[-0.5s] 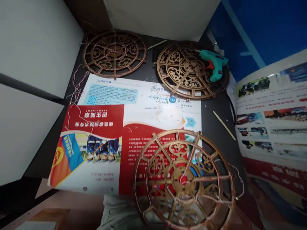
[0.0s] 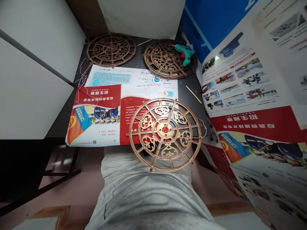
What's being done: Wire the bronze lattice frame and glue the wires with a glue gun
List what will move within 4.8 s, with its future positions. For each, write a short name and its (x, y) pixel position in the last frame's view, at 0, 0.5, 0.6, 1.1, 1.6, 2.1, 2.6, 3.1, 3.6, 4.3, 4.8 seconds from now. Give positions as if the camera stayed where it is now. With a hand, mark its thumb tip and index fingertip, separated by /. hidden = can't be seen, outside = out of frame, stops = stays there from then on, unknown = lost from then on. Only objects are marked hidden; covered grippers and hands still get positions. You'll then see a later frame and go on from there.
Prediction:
round bronze lattice frame with wires: (165, 132) (165, 132) (165, 132) (157, 130) (149, 130) stops

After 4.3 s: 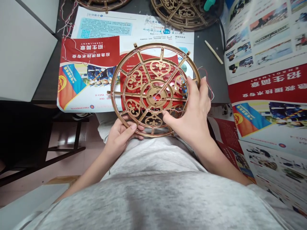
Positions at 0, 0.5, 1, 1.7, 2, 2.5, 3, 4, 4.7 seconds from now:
left hand: (137, 125)/(133, 117) (131, 128)/(124, 128) (147, 124)/(151, 115) (148, 123)/(152, 113) (148, 123)/(152, 113) (154, 122)/(155, 113) (153, 127)/(156, 114) (151, 128)/(155, 113) (154, 128)/(158, 114)
right hand: (167, 112)/(189, 78) (166, 114)/(186, 79) (166, 114)/(186, 80) (167, 113)/(187, 80) (167, 113)/(186, 80) (167, 113)/(186, 81) (168, 113)/(185, 79) (168, 113)/(185, 80) (168, 114)/(174, 83)

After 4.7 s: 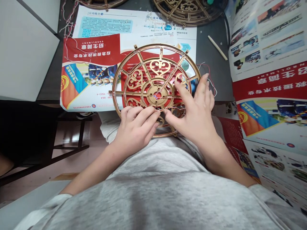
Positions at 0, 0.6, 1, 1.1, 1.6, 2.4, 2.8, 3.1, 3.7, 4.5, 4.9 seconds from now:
left hand: (155, 127)/(159, 113) (156, 126)/(161, 112) (156, 127)/(161, 112) (155, 126)/(161, 112) (156, 126)/(162, 112) (156, 126)/(162, 112) (160, 129)/(162, 112) (160, 130)/(162, 112) (162, 130)/(163, 111) (162, 135)/(163, 111) (162, 135)/(163, 111)
right hand: (169, 113)/(176, 81) (169, 112)/(176, 82) (168, 111)/(177, 81) (168, 111)/(177, 81) (169, 112)/(177, 81) (170, 112)/(177, 82) (171, 111)/(177, 81) (171, 110)/(177, 81) (171, 109)/(177, 82) (177, 122)/(174, 116) (175, 120)/(170, 110)

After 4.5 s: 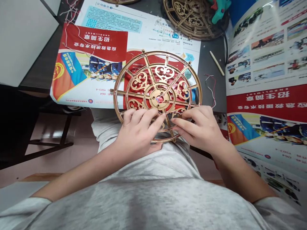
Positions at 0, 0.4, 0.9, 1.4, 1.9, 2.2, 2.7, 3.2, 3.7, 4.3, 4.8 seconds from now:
left hand: (159, 138)/(164, 115) (160, 138)/(164, 115) (160, 139)/(164, 115) (160, 138)/(165, 114) (160, 138)/(164, 115) (157, 135)/(163, 115) (154, 133)/(159, 119) (138, 124)/(138, 122) (144, 127)/(143, 128) stops
right hand: (176, 127)/(175, 121) (174, 124)/(171, 114) (172, 123)/(169, 114) (172, 122)/(169, 114) (173, 122)/(168, 114) (173, 122)/(168, 114) (174, 118)/(169, 114) (174, 117)/(170, 113) (175, 117)/(170, 114) (175, 118)/(170, 115) (178, 116)/(174, 114)

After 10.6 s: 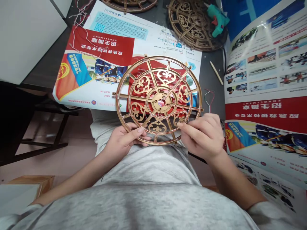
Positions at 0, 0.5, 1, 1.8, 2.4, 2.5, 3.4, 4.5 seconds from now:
round bronze lattice frame with wires: (161, 102) (160, 98) (159, 101) (156, 98) (157, 96) (157, 95) (156, 81) (158, 67)
teal hot glue gun: (219, 19) (219, 19) (219, 19) (219, 19) (219, 19) (219, 19) (219, 19) outside

